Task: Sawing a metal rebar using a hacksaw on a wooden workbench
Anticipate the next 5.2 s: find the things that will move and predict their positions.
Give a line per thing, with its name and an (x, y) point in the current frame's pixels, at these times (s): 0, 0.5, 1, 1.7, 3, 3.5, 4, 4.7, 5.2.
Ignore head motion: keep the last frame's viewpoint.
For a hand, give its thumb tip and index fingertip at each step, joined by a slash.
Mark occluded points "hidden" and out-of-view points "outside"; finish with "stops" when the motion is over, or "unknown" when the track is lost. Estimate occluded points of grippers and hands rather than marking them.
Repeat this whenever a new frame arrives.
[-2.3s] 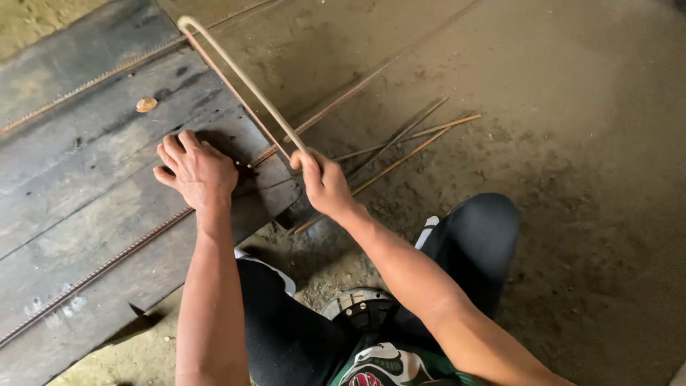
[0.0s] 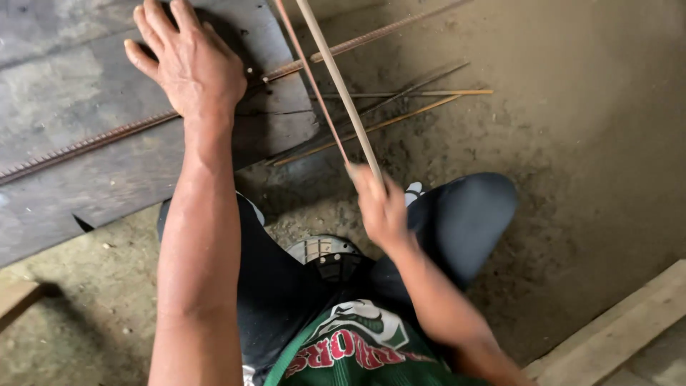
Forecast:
hacksaw with bent rebar frame: (339, 91) (312, 31) (330, 32) (315, 8) outside (368, 118) (380, 126) (376, 115) (312, 6)
left hand: (204, 32)/(179, 6) (202, 35)/(182, 13) (207, 46)/(182, 8) (211, 48)/(187, 14) (211, 40)/(187, 12) (212, 35)/(186, 7) (209, 35)/(190, 10) (210, 35)/(190, 10) (223, 44)/(195, 13)
right hand: (373, 180)/(356, 177) (331, 87)/(315, 95) (362, 125)/(350, 126) (352, 111)/(332, 119) (355, 107)/(339, 114) (394, 202)/(377, 203) (413, 214)/(391, 214) (393, 209)/(386, 208) (358, 100)/(335, 111)

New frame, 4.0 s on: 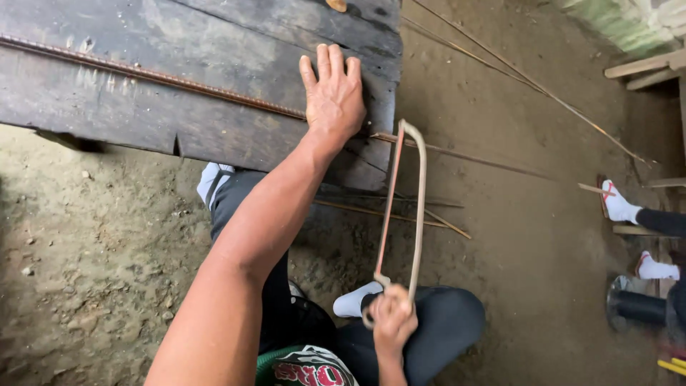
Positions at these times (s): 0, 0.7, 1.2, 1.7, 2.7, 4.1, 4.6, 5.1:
hacksaw with bent rebar frame: (416, 214) (422, 205) (436, 117) (436, 138) (431, 98) (439, 133) (433, 115) (415, 211)
left hand: (347, 88)/(347, 67) (348, 88)/(346, 67) (352, 98)/(351, 71) outside (115, 338)/(134, 337) (313, 191)/(313, 185) (366, 92)/(357, 75) (351, 94)/(348, 66)
right hand: (408, 296)/(388, 287) (399, 283)/(393, 280) (427, 188)/(404, 185) (429, 185)/(410, 186) (401, 181)/(395, 174) (421, 183)/(406, 184) (415, 185)/(403, 183) (414, 290)/(396, 283)

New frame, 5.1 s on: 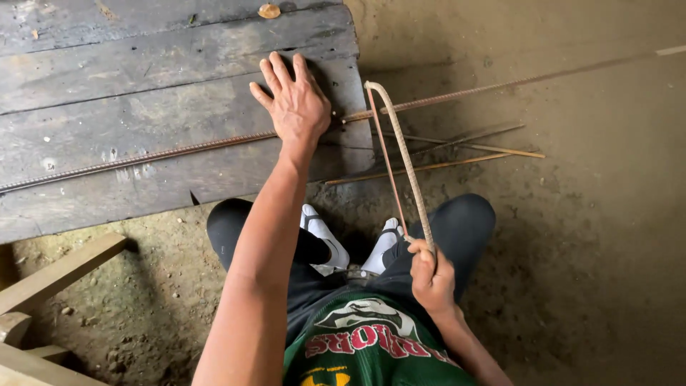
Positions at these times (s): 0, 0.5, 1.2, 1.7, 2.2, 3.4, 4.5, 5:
hacksaw with bent rebar frame: (407, 172) (401, 130) (406, 157) (388, 71) (387, 55) (405, 110) (411, 171) (381, 63)
right hand: (423, 247)/(408, 244) (414, 218)/(404, 211) (413, 238)/(412, 230) (401, 170)/(392, 166) (395, 158)/(381, 156) (425, 199)/(403, 189) (415, 251)/(408, 247) (389, 165)/(384, 152)

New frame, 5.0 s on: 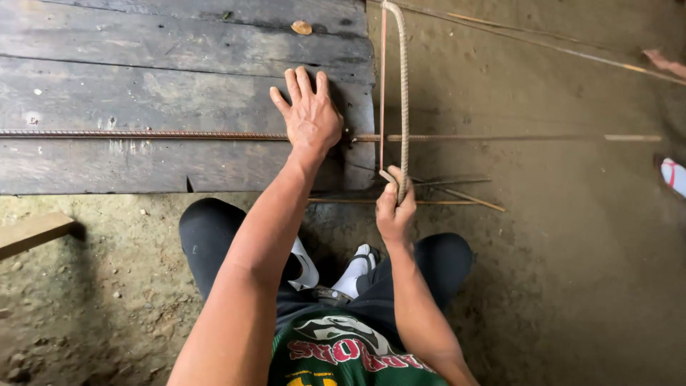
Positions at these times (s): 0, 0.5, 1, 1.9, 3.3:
hacksaw with bent rebar frame: (402, 99) (400, 117) (400, 142) (383, 191) (393, 215)
left hand: (324, 108)/(321, 80) (338, 108)/(332, 86) (332, 105)/(328, 85) (333, 104)/(332, 84) (327, 111)/(327, 82)
right hand: (393, 190)/(389, 178) (398, 199)/(385, 198) (393, 220)/(392, 219) (391, 267)/(383, 280) (400, 298)/(397, 298)

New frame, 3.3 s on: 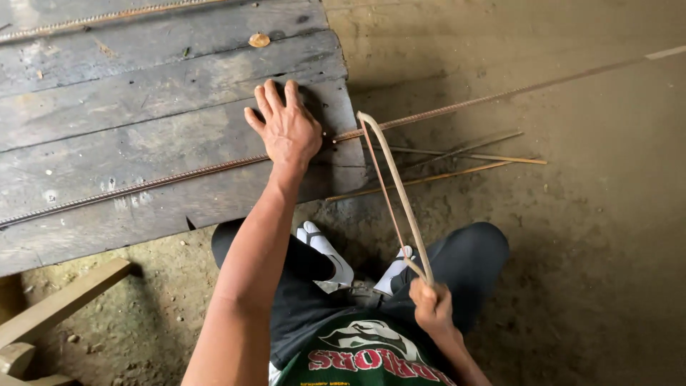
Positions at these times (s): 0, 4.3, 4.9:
hacksaw with bent rebar frame: (402, 202) (418, 167) (411, 134)
right hand: (424, 287)/(422, 286) (450, 264)/(441, 258) (446, 231)/(437, 226)

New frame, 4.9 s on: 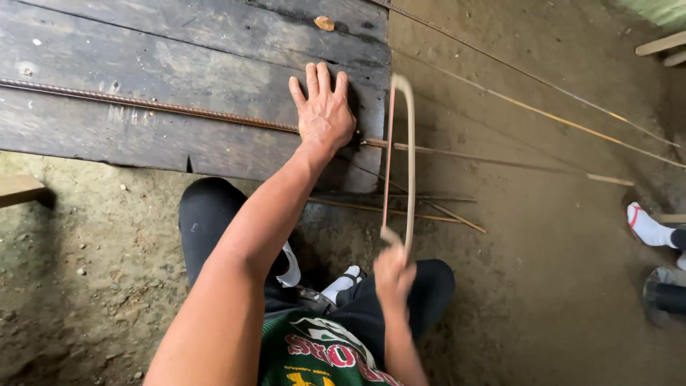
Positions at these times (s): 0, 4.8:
right hand: (410, 263)/(403, 256) (392, 262)/(379, 252)

